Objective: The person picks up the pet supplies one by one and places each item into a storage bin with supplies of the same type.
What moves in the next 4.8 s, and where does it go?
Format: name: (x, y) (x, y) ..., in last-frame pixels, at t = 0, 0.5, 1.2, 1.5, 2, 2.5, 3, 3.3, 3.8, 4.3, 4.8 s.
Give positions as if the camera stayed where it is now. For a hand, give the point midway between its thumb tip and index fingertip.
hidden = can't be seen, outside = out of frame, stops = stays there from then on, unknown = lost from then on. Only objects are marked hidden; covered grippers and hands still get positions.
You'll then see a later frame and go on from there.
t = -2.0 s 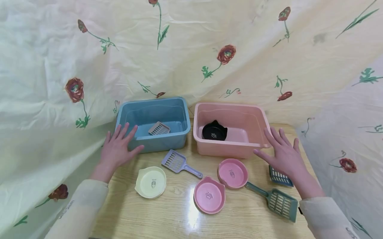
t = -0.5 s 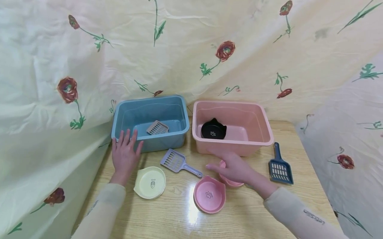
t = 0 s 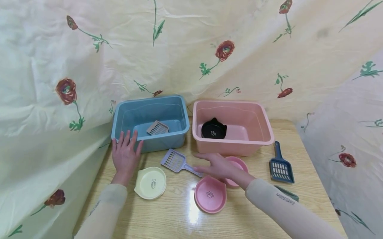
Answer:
right hand: (199, 162) (195, 163) (194, 168) (193, 169) (191, 170) (193, 170) (194, 169) (192, 168) (191, 171) (193, 169) (196, 163)

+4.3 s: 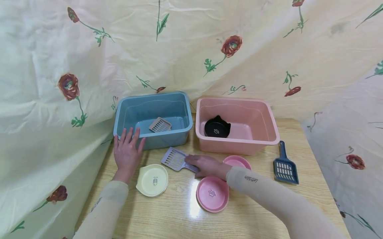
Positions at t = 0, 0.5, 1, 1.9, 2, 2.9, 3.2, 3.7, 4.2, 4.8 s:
lavender litter scoop: (180, 162) (181, 161) (181, 161) (185, 165) (185, 165) (186, 166) (186, 167) (186, 165) (185, 161) (174, 126)
right hand: (196, 168) (199, 162) (199, 164) (204, 163) (204, 163) (205, 164) (205, 163) (206, 162) (206, 159) (198, 127)

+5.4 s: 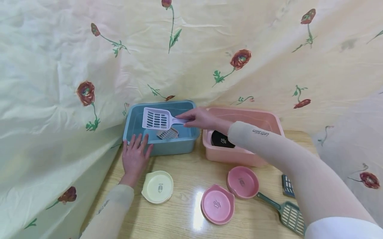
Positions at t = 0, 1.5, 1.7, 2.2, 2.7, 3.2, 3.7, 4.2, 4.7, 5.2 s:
lavender litter scoop: (165, 119) (171, 131) stops
right hand: (186, 122) (190, 123) (200, 125) (241, 139) (278, 165) (280, 189) (279, 195) (278, 196) (276, 199) (273, 201)

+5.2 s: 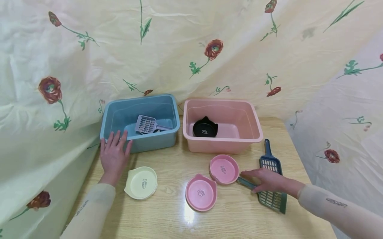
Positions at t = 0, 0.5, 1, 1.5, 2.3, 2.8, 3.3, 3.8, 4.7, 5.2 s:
green litter scoop: (264, 194) (265, 194) (266, 188) (259, 185) (247, 161) (219, 130) (179, 108) (151, 108) (156, 131) (156, 131)
right hand: (252, 184) (250, 183) (251, 183) (250, 183) (239, 158) (213, 124) (169, 100) (145, 95) (160, 99) (183, 104)

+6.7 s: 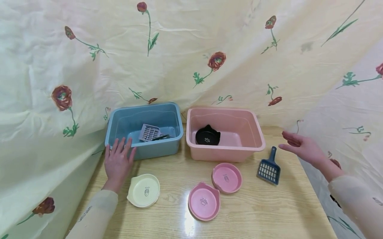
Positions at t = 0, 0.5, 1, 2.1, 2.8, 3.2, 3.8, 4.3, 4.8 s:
dark blue litter scoop: (270, 168) (270, 168) (270, 168) (270, 168) (270, 164) (271, 165) (271, 166) (271, 167) (278, 169)
right hand: (287, 139) (288, 142) (285, 144) (283, 160) (274, 158) (267, 155) (270, 159) (276, 163) (283, 165)

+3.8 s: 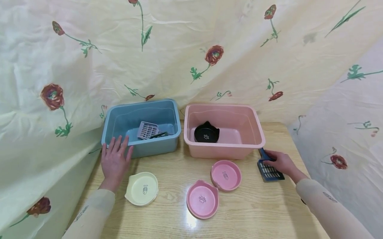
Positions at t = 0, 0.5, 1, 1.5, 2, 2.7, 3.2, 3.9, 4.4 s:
dark blue litter scoop: (269, 166) (268, 167) (276, 170) (278, 175) (277, 175) (277, 175) (271, 174) (252, 156) (224, 133)
right hand: (271, 156) (277, 160) (284, 163) (279, 163) (271, 163) (267, 168) (264, 168) (249, 146) (224, 121)

